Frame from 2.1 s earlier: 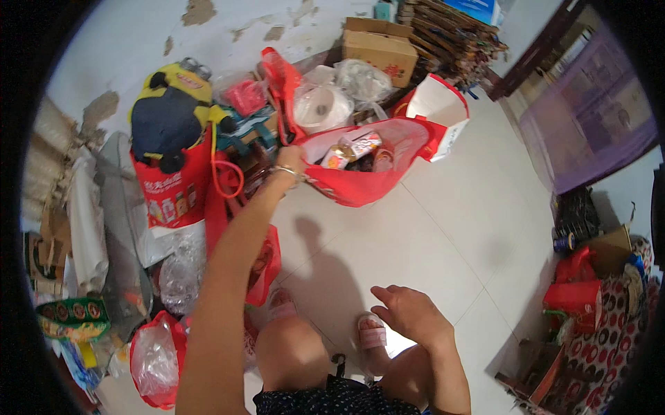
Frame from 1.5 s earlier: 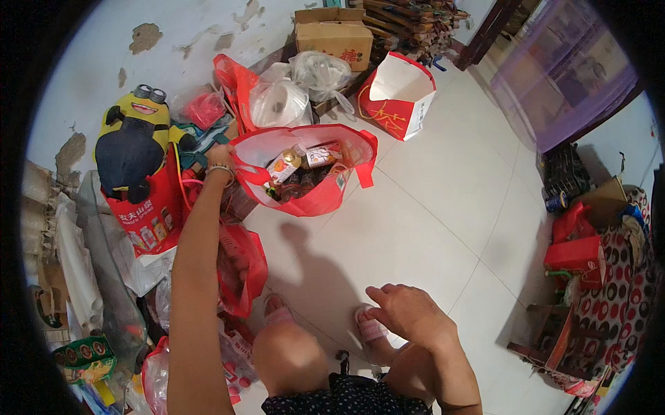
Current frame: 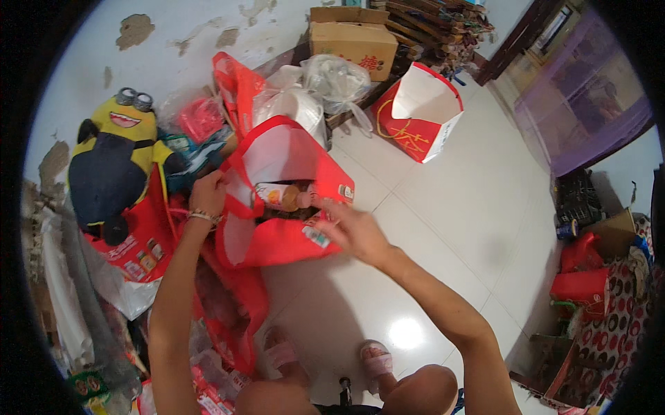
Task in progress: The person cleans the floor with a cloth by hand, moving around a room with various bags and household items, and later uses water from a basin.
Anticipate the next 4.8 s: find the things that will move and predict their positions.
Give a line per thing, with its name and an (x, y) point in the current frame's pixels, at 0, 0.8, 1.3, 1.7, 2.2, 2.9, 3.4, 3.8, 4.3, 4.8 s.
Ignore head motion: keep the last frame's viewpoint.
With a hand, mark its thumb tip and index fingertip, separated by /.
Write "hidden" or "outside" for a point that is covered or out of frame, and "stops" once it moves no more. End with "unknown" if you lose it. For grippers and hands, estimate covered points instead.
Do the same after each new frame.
red tote bag of drink bottles: (283, 197) (292, 195) (288, 195) (291, 197) (292, 214) stops
red and white paper gift bag: (419, 112) (418, 109) (383, 134) (394, 145) (394, 145) (394, 145) (394, 145) (394, 145) (385, 142) (421, 171)
left hand: (221, 181)/(224, 178) (229, 196)/(233, 195) (228, 197)/(232, 196) (233, 198)/(235, 196) (247, 210)/(240, 192) (332, 358)/(331, 351) (326, 341)/(325, 339) (329, 339)/(323, 341) (325, 344)/(317, 348) (327, 343)/(320, 349)
right hand: (326, 225)/(323, 206) (434, 133)/(431, 129) (358, 143)/(356, 140) (365, 190)/(358, 175) (376, 338)/(378, 328) (361, 370)/(360, 369) (360, 368)/(359, 369) (363, 348)/(360, 345) (397, 174)/(418, 145) (418, 222)/(427, 226)

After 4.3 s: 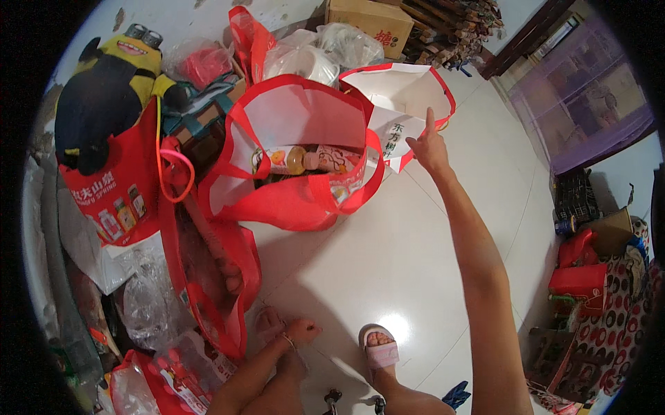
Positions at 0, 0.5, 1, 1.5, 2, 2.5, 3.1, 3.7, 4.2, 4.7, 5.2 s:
red and white paper gift bag: (398, 107) (435, 136) (485, 237) (521, 362) (486, 353) (471, 359) (451, 386) (475, 401) (492, 387) (510, 337) (518, 321)
Minion plush toy: (112, 95) (112, 95) (112, 95) (112, 95) (112, 95) (112, 95) (112, 95) (112, 95) (112, 95) (113, 81) (116, 90)
red tote bag holding clear plastic: (140, 387) (140, 387) (140, 387) (140, 387) (169, 381) (162, 401) (162, 392) (172, 390) stops
left hand: (322, 331)/(313, 335) (324, 329)/(316, 336) (341, 336)/(330, 335) outside (169, 406)/(158, 390) outside outside outside (86, 373)/(67, 336) (107, 66)/(78, 98) (98, 91)/(84, 110)
right hand: (408, 142)/(431, 114) (429, 193)/(439, 196) (498, 308)/(504, 302) (541, 390)/(558, 379) (516, 384)/(528, 375) (510, 387)/(524, 370) (498, 404)/(514, 389) (496, 412)/(510, 408) (495, 410)/(509, 410) (518, 386)/(529, 387) (519, 377)/(530, 380)

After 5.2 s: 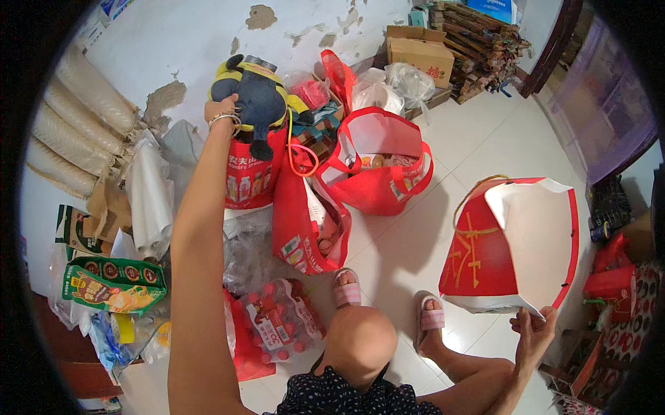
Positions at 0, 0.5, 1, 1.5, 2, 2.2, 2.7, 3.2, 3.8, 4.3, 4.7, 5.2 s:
red and white paper gift bag: (511, 247) (512, 248) (500, 248) (511, 244) (501, 236) (504, 235) (505, 240) (491, 249) (510, 255) (505, 250) (497, 261) (495, 278)
Minion plush toy: (253, 99) (303, 85) (349, 153) (367, 155) stops
yellow rose in clear plastic bag: hidden hidden (260, 108) (260, 108) (253, 111) (255, 115) (228, 65) (308, 219) (304, 228) (300, 242) (292, 259) (288, 288)
left hand: (237, 96)/(218, 106) (268, 86)/(259, 78) (364, 123)/(360, 110) (264, 119)/(257, 120) (242, 130)/(241, 128) (239, 111)/(238, 110) (186, 96)/(190, 90) (311, 267)/(307, 261) (295, 267)/(288, 256) (298, 277)/(299, 262) (278, 287)/(286, 275) (258, 311)/(271, 304)
right hand: (527, 310)/(537, 315) (525, 308)/(536, 312) (519, 309)/(530, 309) (526, 304)/(540, 300) (521, 297)/(537, 291) (523, 293)/(533, 295) (522, 299)/(532, 302) (516, 312)/(526, 314) (527, 304)/(536, 304) (528, 303)/(539, 302) (517, 313)/(528, 311) (510, 326)/(522, 323)

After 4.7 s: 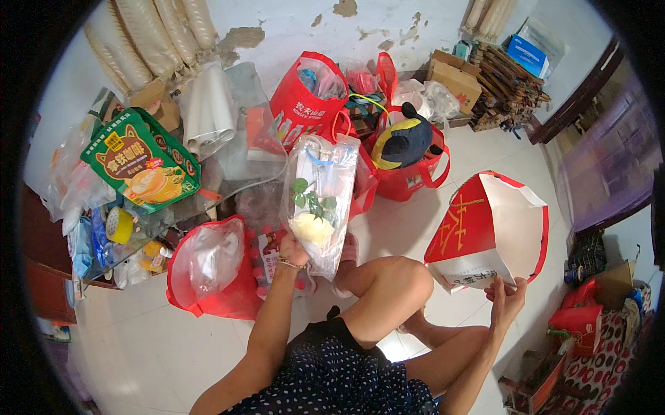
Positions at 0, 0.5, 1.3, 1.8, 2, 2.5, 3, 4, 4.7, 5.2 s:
red and white paper gift bag: (488, 232) (487, 244) (465, 296) (425, 337) (409, 344) (403, 387) outside (441, 397) (442, 395) outside
yellow rose in clear plastic bag: (320, 203) (318, 221) (291, 288) (267, 346) (250, 365) (218, 385) (245, 382) (287, 287) (289, 279) (289, 279)
left hand: (299, 226)/(310, 217) (280, 237)/(295, 232) (235, 293)/(254, 290) (211, 318)/(211, 319) (208, 326)/(211, 330) (200, 339)/(207, 337) (229, 338)/(239, 335) (287, 275)/(290, 257) (300, 316)/(296, 302) outside/(361, 397)
right hand: (501, 277)/(509, 279) (494, 285)/(504, 287) (468, 332)/(477, 333) (425, 360)/(434, 359) (414, 364)/(424, 363) (431, 405)/(444, 403) outside outside outside outside

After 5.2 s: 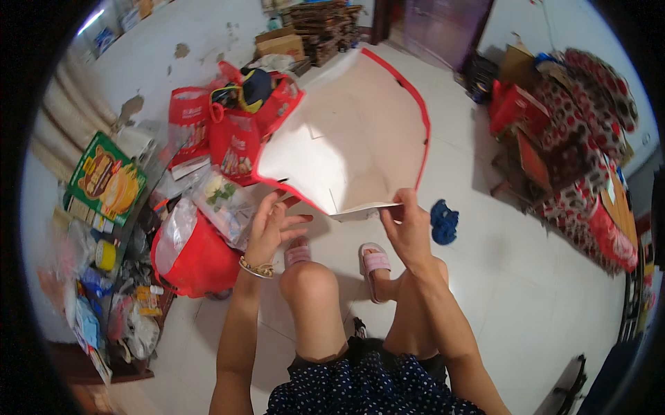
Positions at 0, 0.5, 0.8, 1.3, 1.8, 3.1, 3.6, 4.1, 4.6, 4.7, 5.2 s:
red and white paper gift bag: (348, 135) (436, 188) (436, 194) (369, 189) (180, 268) (178, 359) (190, 337) stops
blue cleaning cloth: (444, 222) (444, 222) (444, 222) (444, 222) (444, 222) (444, 222) (444, 222) (437, 207) (445, 239) (465, 242) (462, 220)
left hand: (277, 204)/(282, 194) (315, 202)/(319, 198) (322, 199)/(328, 204) (299, 243)/(297, 231) (164, 331)/(162, 317) (199, 339)/(201, 338) (258, 315)/(258, 314) (311, 264)/(312, 265) (319, 272)/(321, 273) (318, 273)/(320, 273) (323, 270)/(325, 271)
right hand: (384, 210)/(396, 201) (399, 246)/(420, 235) (392, 248)/(411, 234) (393, 290)/(401, 271) (414, 270)/(417, 249) (525, 289)/(522, 280) (445, 240)/(457, 225) (428, 218)/(431, 207) (447, 242)/(453, 237) (467, 245)/(473, 242) (458, 217)/(467, 212)

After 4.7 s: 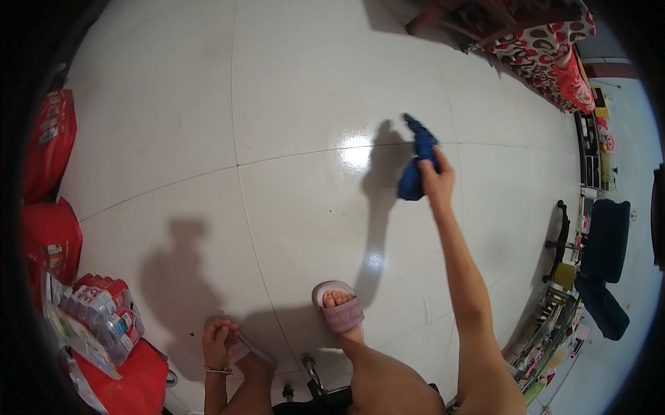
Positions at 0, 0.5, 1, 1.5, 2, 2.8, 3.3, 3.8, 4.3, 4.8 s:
blue cleaning cloth: (419, 159) (398, 109) (196, 95) (141, 216) (291, 123) (340, 191) (161, 230) (182, 283) (354, 235) (463, 261)
left hand: (225, 326)/(227, 323) (226, 316)/(230, 315) (227, 319)/(230, 317) (222, 321)/(225, 319) (225, 325)/(229, 323) (222, 336)/(225, 334) (218, 341)/(220, 338) (214, 345)/(217, 341) (222, 352)/(224, 348) (249, 384)/(249, 380)
right hand: (423, 161)/(431, 148) (387, 104)/(399, 91) (195, 113)/(185, 97) (153, 223)/(149, 233) (322, 137)/(296, 134) (327, 192)/(343, 169) (167, 251)/(154, 232) (196, 295)/(189, 301) (373, 250)/(355, 247) (453, 273)/(459, 259)

